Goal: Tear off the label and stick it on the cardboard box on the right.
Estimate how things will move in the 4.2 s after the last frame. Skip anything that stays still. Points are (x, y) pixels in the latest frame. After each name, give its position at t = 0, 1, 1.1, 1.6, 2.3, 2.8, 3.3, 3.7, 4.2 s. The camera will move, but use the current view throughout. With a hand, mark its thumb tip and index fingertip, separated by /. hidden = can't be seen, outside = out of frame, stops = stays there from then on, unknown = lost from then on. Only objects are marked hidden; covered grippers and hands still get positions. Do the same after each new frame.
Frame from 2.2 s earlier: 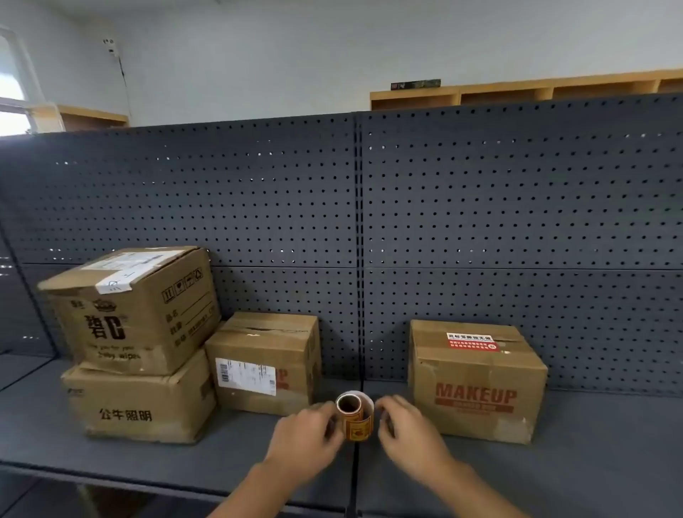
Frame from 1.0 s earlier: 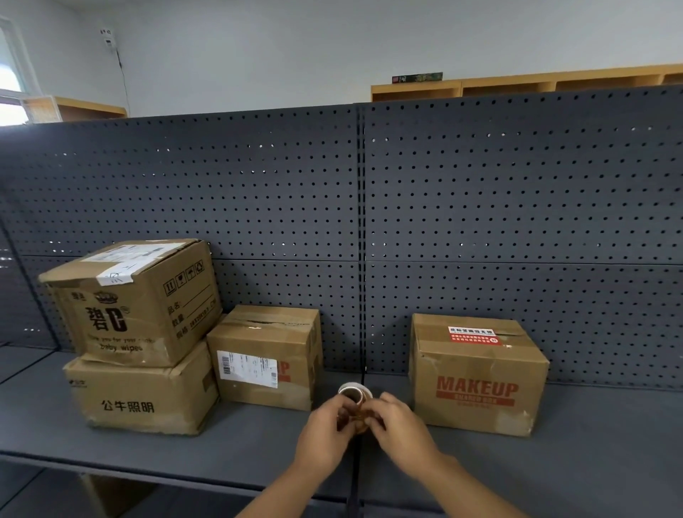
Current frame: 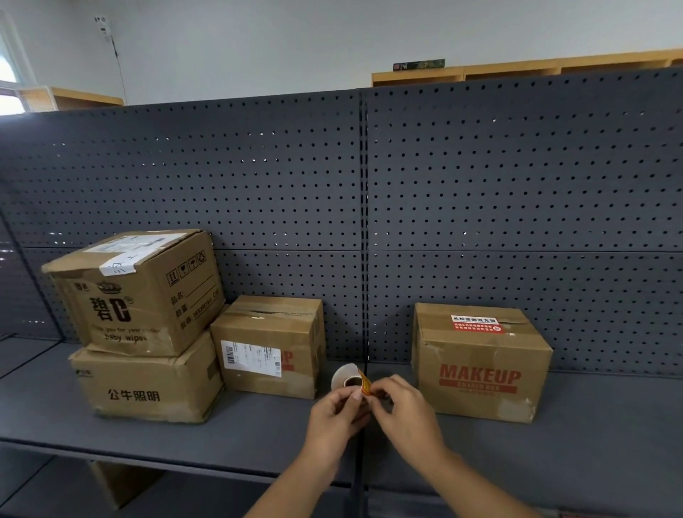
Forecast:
yellow and red fragile label: hidden (364, 387) (364, 388) (365, 395) (404, 401) (417, 388) (413, 382) (434, 387) (478, 412)
left hand: (360, 395)/(368, 394) (358, 404)/(370, 404) (358, 403)/(370, 404) (362, 405)/(367, 407) (357, 412)/(357, 420) (391, 387)/(397, 387) (399, 386)/(399, 380) (420, 391)/(413, 380) (464, 410)/(460, 411)
right hand: (367, 397)/(367, 393) (364, 405)/(360, 402) (365, 405)/(360, 403) (366, 405)/(367, 409) (422, 398)/(417, 406) (433, 388)/(433, 397) (424, 396)/(419, 390) (447, 378)/(442, 384) (489, 413)/(495, 415)

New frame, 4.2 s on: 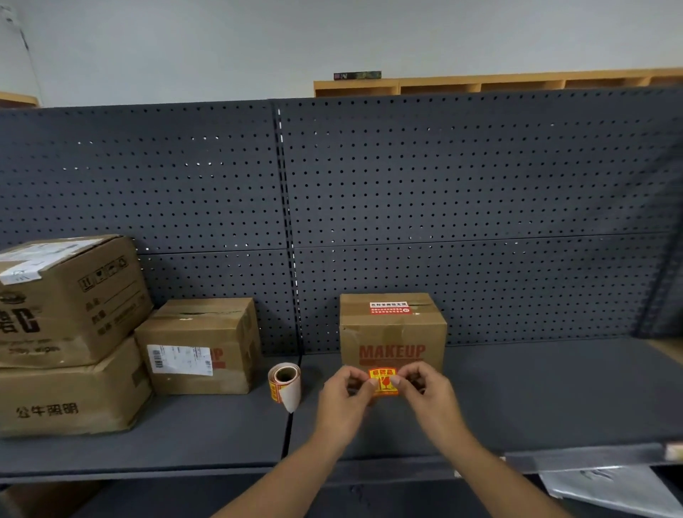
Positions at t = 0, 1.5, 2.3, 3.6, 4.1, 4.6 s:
MAKEUP cardboard box with red and white sticker: (393, 340) (389, 339) (385, 372) stops
yellow and red fragile label: (384, 381) (418, 382) (434, 331) (422, 355) stops
left hand: (374, 381)/(370, 383) (374, 355)/(341, 334) (357, 337)/(329, 331) (420, 346)/(411, 339) (416, 347)/(409, 340) (416, 351)/(410, 340)
right hand: (393, 381)/(397, 382) (435, 388)/(441, 389) (443, 335)/(435, 337) (431, 348)/(436, 352) (433, 351)/(435, 355) (417, 358)/(434, 357)

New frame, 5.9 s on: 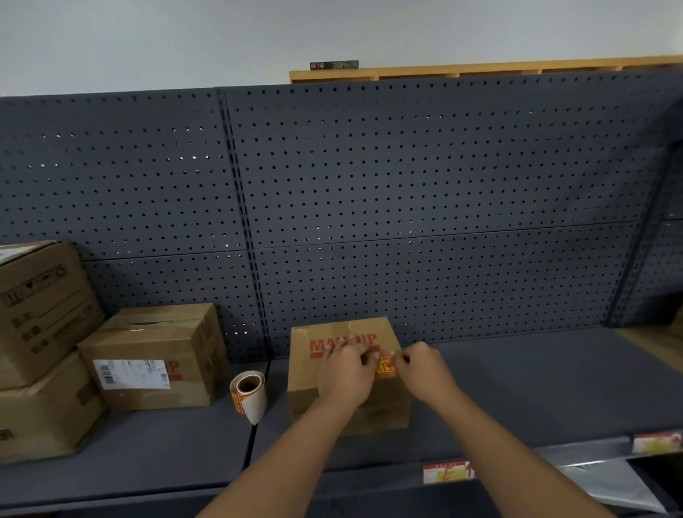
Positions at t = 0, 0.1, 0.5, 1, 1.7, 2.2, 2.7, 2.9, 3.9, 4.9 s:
left hand: (377, 351)/(370, 343) (375, 351)/(367, 342) (381, 349)/(370, 349) (370, 346)/(359, 336) (371, 349)/(360, 336) (374, 349)/(362, 339) (373, 349)/(361, 333) (372, 349)/(363, 334) (317, 359)/(300, 342) (300, 309)/(308, 315)
right hand: (394, 354)/(405, 376) (399, 352)/(408, 375) (387, 348)/(404, 370) (396, 351)/(410, 370) (395, 353)/(406, 376) (393, 354)/(406, 373) (387, 351)/(402, 369) (394, 348)/(403, 363) (378, 360)/(371, 363) (384, 304)/(382, 315)

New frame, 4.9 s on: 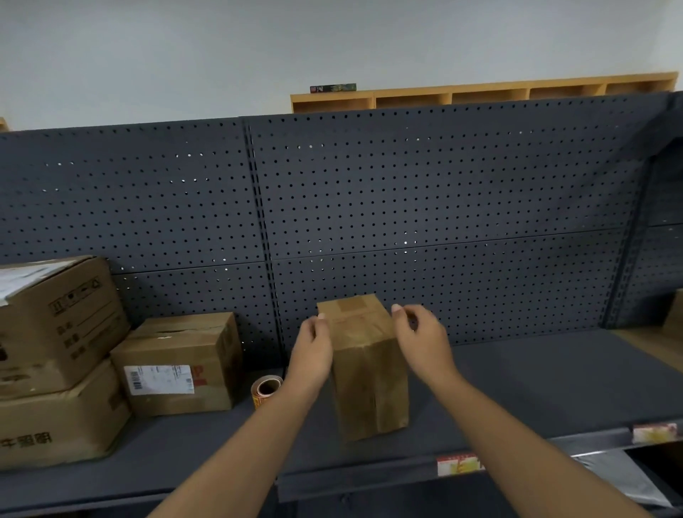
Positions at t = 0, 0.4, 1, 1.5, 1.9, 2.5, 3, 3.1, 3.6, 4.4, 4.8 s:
left hand: (320, 312)/(326, 318) (343, 319)/(318, 310) (301, 387)/(312, 391) (280, 381)/(285, 373) (270, 401)/(274, 390) (274, 399)/(255, 402) (265, 415)/(272, 397) (259, 421)/(274, 404) (261, 414)/(274, 407) (268, 408)/(277, 400) (258, 415)/(269, 406)
right hand: (397, 306)/(395, 316) (396, 321)/(383, 344) (315, 368)/(329, 351) (319, 371)/(330, 350) (307, 367)/(298, 364) (284, 396)/(279, 400) (285, 408)/(280, 408) (281, 411)/(276, 411) (269, 414)/(271, 413) (276, 406)/(271, 415) (278, 410)/(275, 422)

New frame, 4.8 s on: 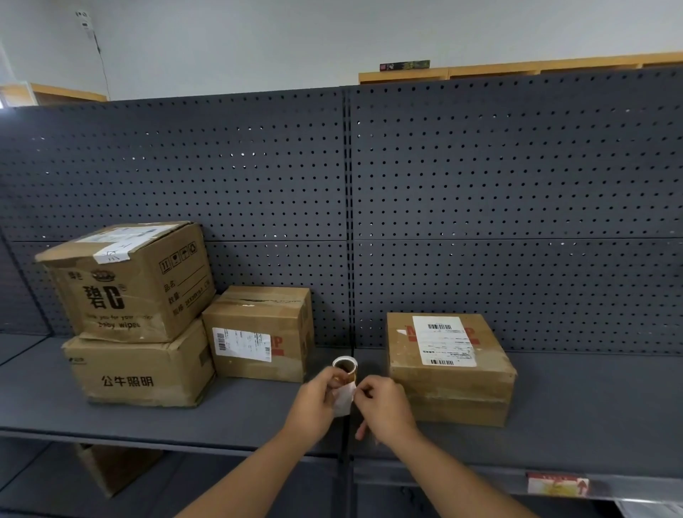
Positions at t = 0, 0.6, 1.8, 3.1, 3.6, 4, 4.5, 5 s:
yellow and red fragile label: hidden (366, 389) (409, 346) (487, 349) (496, 351) (493, 354) stops
left hand: (333, 394)/(345, 387) (342, 395)/(350, 399) (397, 352)/(398, 350) (473, 344)/(460, 323) (485, 344)/(480, 333) (482, 351)/(480, 339) (485, 355)/(479, 340) (481, 352)/(467, 329)
right hand: (357, 392)/(355, 404) (377, 388)/(380, 403) (403, 373)/(397, 366) (493, 346)/(494, 346) (500, 349)/(503, 350) (497, 352)/(501, 353) (495, 354)/(498, 356) (494, 356)/(499, 359)

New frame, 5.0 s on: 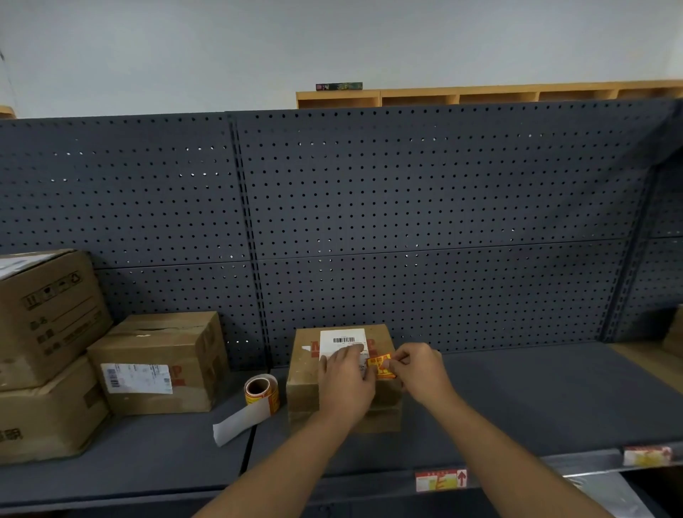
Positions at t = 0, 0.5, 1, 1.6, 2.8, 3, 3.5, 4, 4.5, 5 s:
left hand: (371, 361)/(362, 340) (371, 359)/(356, 349) (364, 357)/(351, 347) (371, 351)/(348, 344) (370, 356)/(348, 336) stops

